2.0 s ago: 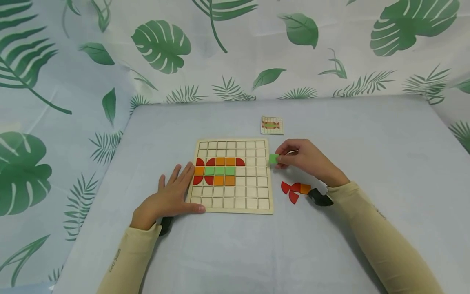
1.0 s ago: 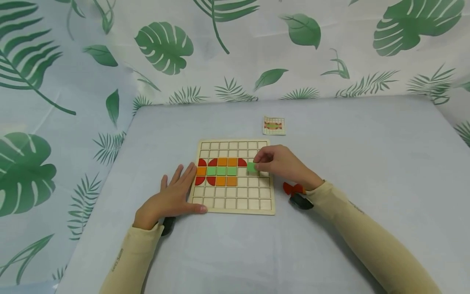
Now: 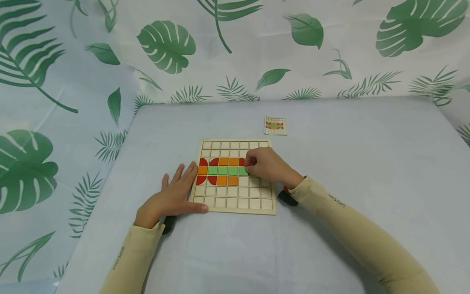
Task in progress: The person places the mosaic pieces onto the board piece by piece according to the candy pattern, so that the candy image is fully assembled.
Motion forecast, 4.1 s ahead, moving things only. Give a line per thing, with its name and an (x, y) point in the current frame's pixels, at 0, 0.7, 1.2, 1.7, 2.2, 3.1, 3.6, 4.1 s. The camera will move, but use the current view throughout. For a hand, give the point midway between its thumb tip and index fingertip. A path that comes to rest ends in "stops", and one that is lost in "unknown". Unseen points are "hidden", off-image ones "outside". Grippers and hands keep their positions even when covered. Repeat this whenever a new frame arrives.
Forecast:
red quarter-circle tile: (289, 189) (289, 189) (289, 189) (289, 189) (288, 186) (277, 171) (262, 178) (250, 178)
right hand: (255, 169) (257, 170) (267, 176) (292, 183) (298, 190) (285, 170) (272, 178) (260, 177)

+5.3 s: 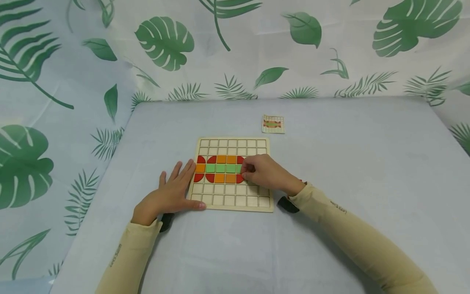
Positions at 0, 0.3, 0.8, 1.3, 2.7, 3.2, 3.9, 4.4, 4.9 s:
red quarter-circle tile: hidden hidden hidden hidden (294, 178) (291, 171) (280, 165) (271, 159) (261, 158)
right hand: (251, 176) (251, 176) (254, 175) (273, 173) (303, 180) (299, 172) (290, 163) (281, 157) (272, 156)

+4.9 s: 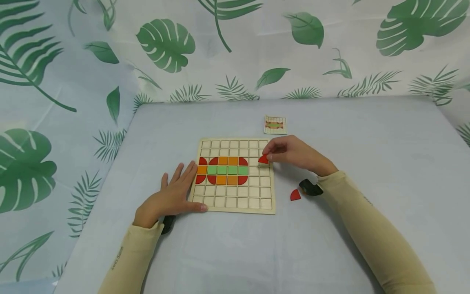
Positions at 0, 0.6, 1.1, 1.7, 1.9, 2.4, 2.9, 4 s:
red quarter-circle tile: (263, 159) (256, 159) stops
right hand: (273, 157) (266, 157) (264, 158) (263, 159) (264, 159) (263, 160) (264, 160) (274, 169)

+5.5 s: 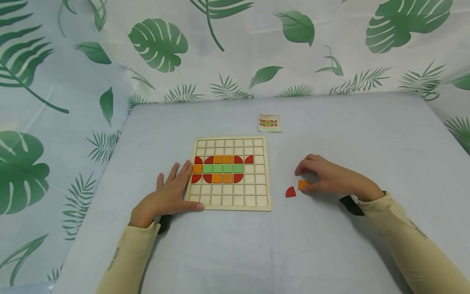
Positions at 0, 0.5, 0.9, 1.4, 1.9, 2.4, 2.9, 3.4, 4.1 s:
orange square tile: (303, 185) (302, 179) (300, 174) (295, 170) (283, 167) (271, 165) (260, 165) (254, 166) (250, 168)
right hand: (305, 183) (308, 181) (307, 176) (302, 168) (292, 166) (281, 164) (271, 164) (265, 164) (260, 165)

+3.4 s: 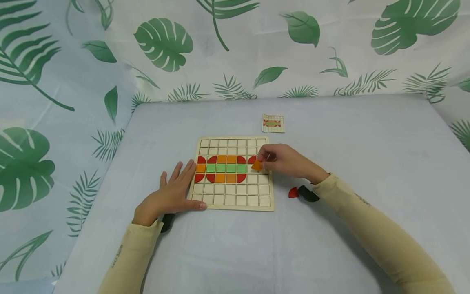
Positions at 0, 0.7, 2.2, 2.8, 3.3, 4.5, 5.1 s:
right hand: (268, 165) (263, 166) (262, 166) (263, 166) (267, 171) (290, 181) (300, 190)

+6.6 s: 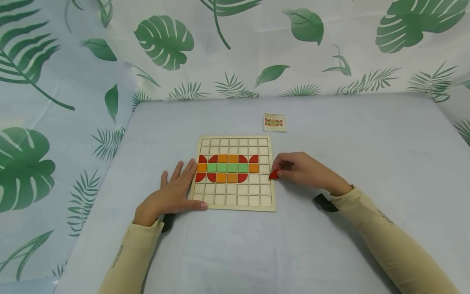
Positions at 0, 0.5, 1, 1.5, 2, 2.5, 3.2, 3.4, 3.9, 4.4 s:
red quarter-circle tile: (274, 175) (262, 176) (255, 177) (254, 178) (253, 175) (253, 178) (254, 182) (254, 182) (254, 178) (253, 177)
right hand: (283, 174) (273, 175) (267, 176) (265, 177) (265, 175) (263, 182) (263, 185) (264, 185) (264, 182) (264, 180)

